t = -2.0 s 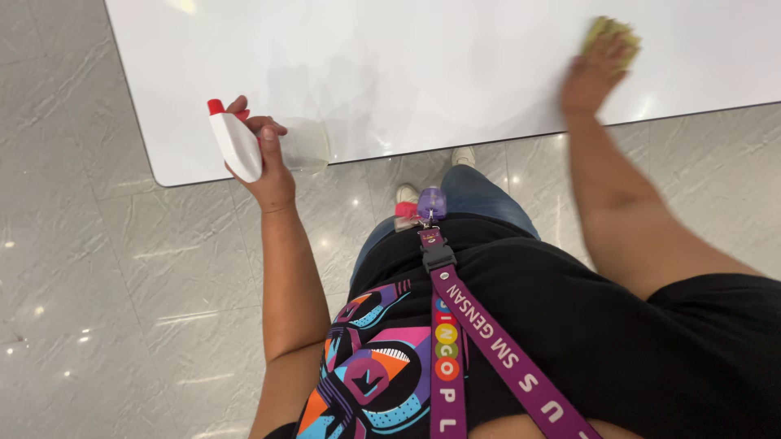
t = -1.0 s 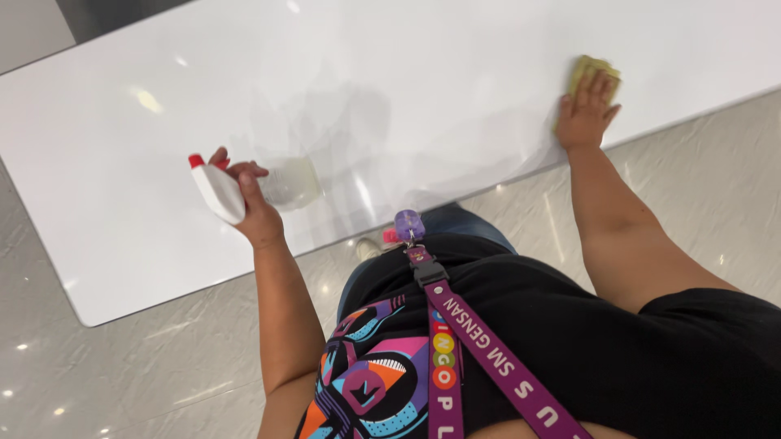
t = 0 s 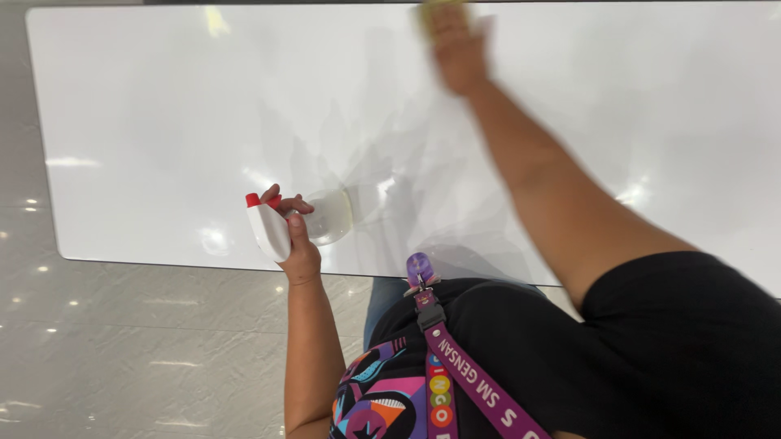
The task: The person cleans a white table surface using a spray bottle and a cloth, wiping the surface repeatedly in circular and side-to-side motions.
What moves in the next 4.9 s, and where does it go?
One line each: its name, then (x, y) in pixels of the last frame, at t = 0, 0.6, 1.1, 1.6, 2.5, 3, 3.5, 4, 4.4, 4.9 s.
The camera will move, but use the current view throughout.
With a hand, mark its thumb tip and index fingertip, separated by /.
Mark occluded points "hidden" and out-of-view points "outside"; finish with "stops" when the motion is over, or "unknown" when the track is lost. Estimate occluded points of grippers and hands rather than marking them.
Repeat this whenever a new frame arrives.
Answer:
yellow-green cleaning cloth: (444, 22) (626, 98) (448, 177) (451, 162) (563, 157) (620, 146) (590, 165) (587, 165) (591, 163) (503, 200)
left hand: (299, 212)/(263, 189) (306, 211)/(265, 186) (309, 207)/(264, 188) (307, 212)/(257, 195) (304, 214)/(255, 205) (304, 211)/(257, 201) (304, 208)/(254, 199) (306, 207)/(265, 195) (307, 207)/(259, 197) (304, 206)/(252, 198)
right hand: (441, 48)/(438, 15) (591, 104)/(618, 85) (454, 200)/(439, 178) (450, 184)/(446, 163) (546, 180)/(557, 152) (591, 171)/(603, 139) (565, 186)/(580, 164) (563, 190)/(577, 167) (574, 189)/(585, 166) (510, 216)/(490, 200)

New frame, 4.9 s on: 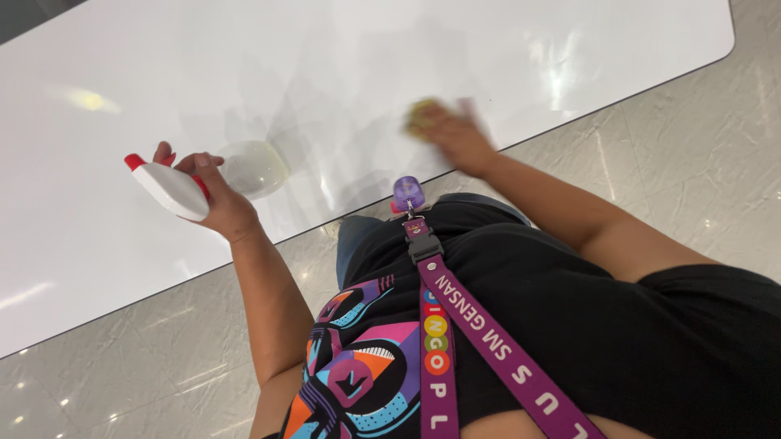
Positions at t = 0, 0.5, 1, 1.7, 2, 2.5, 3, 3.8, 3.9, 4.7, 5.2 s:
spray bottle with white and red trigger head: (207, 179) (210, 187) (212, 187) (219, 190) (218, 196) (226, 182) (226, 181) (224, 149) (225, 145) (234, 154) (222, 165)
yellow-green cleaning cloth: (431, 122) (492, 99) (616, 48) (612, 72) (667, 34) (374, 58) outside (592, 6) (502, 12) outside outside
left hand: (203, 156)/(142, 157) (203, 163)/(136, 166) (205, 164)/(134, 168) (211, 167)/(148, 173) (208, 175)/(148, 178) (215, 158)/(157, 159) (223, 155)/(183, 145) (227, 123)/(183, 109) (227, 121)/(181, 109) (239, 133)/(200, 123) (221, 136)/(189, 129)
right hand: (442, 138)/(418, 125) (496, 117)/(474, 96) (590, 55)/(614, 22) (603, 86)/(616, 44) (631, 32)/outside (393, 80)/(371, 51) outside (564, 18)/outside (487, 44)/(491, 7) outside outside

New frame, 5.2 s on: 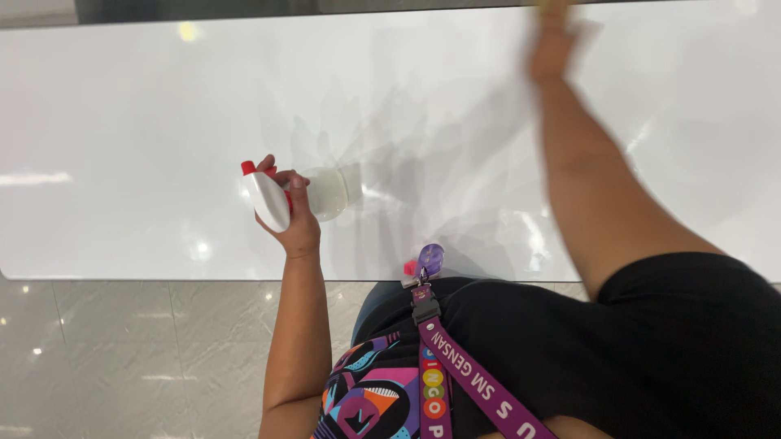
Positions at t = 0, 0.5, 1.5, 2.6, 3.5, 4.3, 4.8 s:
spray bottle with white and red trigger head: (293, 196) (294, 207) (300, 220) (305, 216) (322, 215) (303, 200) (309, 206)
yellow-green cleaning cloth: (553, 11) (461, 112) (430, 142) (417, 214) (447, 163) (419, 197) (377, 190)
left hand: (300, 173)/(272, 160) (301, 183)/(266, 166) (302, 202)/(250, 186) (307, 193)/(259, 177) (332, 197)/(303, 179) (306, 181)/(267, 168) (316, 188)/(266, 175)
right hand: (543, 18)/outside (465, 138)/(458, 112) (437, 162)/(426, 140) (432, 223)/(405, 215) (458, 168)/(436, 167) (439, 217)/(424, 220) (384, 190)/(370, 174)

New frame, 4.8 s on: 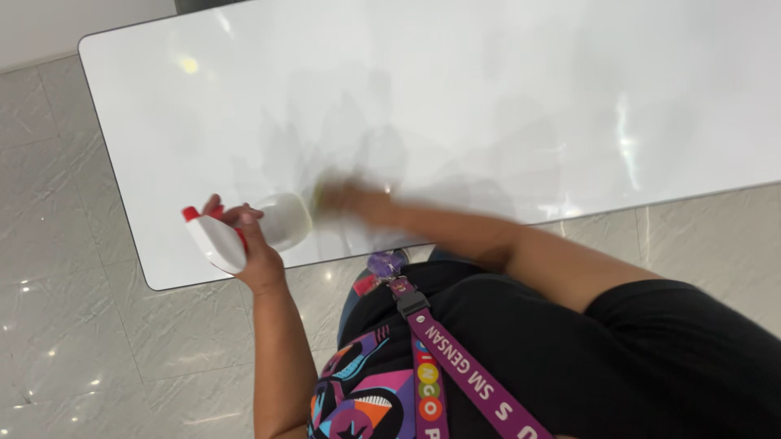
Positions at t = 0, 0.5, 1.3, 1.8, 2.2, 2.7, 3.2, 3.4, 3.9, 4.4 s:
spray bottle with white and red trigger head: (248, 232) (257, 219) (259, 239) (251, 238) (256, 237) (246, 248) (250, 232) stops
yellow-green cleaning cloth: (334, 198) (596, 94) (489, 43) (350, 270) (520, 1) (331, 209) (515, 62) (378, 122) (491, 128) (606, 86)
left hand: (248, 212)/(198, 207) (258, 199)/(213, 186) (260, 216)/(226, 205) (247, 219)/(210, 212) (255, 216)/(209, 212) (247, 225)/(204, 217) (253, 209)/(210, 197) (256, 212)/(213, 201) (253, 211)/(198, 207) (249, 212)/(189, 212)
right hand: (341, 197)/(325, 183) (575, 108)/(582, 82) (485, 65)/(477, 36) (321, 229)/(311, 227) (509, 3)/outside (327, 219)/(308, 212) (505, 78)/(525, 50) (401, 146)/(381, 122) (507, 146)/(501, 121) (622, 84)/(617, 80)

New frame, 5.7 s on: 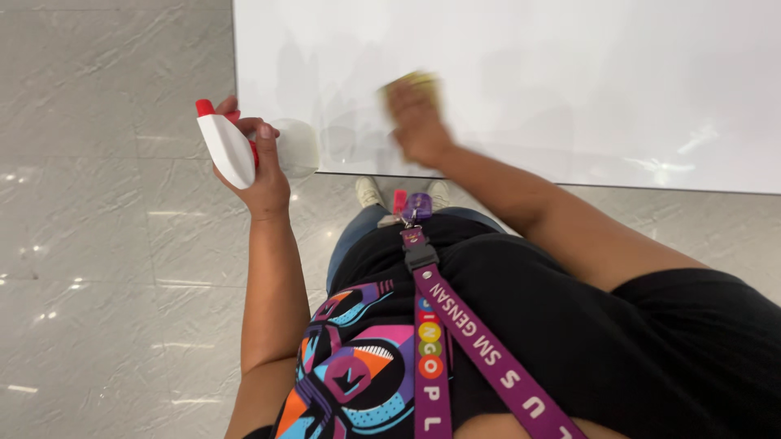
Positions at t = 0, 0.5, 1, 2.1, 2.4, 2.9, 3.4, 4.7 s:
spray bottle with white and red trigger head: (255, 149) (246, 94) (279, 54) (288, 60) (290, 83) (283, 86) (287, 81) (287, 77)
yellow-green cleaning cloth: (410, 100) (589, 35) (385, 43) (331, 28) outside (475, 62) (512, 107) (412, 81)
left hand: (266, 123)/(226, 102) (254, 66)/(223, 45) (300, 25)/(263, 3) (308, 46)/(277, 16) (309, 64)/(297, 58) (300, 69)/(289, 66) (301, 63)/(294, 67) (301, 56)/(296, 64)
right hand: (397, 134)/(394, 95) (568, 43)/(583, 7) (383, 68)/(376, 35) (336, 54)/(315, 20) (464, 4)/outside (458, 71)/(465, 36) (507, 119)/(504, 87) (406, 107)/(402, 76)

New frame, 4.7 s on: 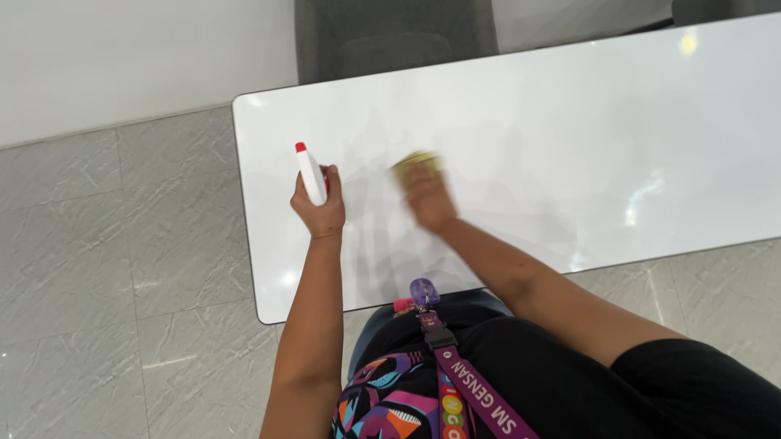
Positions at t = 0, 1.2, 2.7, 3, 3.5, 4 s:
spray bottle with white and red trigger head: (320, 183) (328, 170) (280, 185) (278, 183) (274, 180) (301, 186)
yellow-green cleaning cloth: (417, 174) (485, 155) (494, 141) (396, 229) (520, 178) (486, 181)
left hand: (332, 166)/(328, 172) (340, 154)/(336, 158) (284, 163)/(269, 158) (284, 160)/(282, 163) (276, 156)/(278, 165) (305, 163)/(304, 170)
right hand: (414, 195)/(409, 170) (482, 171)/(477, 146) (479, 153)/(490, 127) (404, 248)/(386, 237) (501, 187)/(520, 166) (487, 201)/(481, 175)

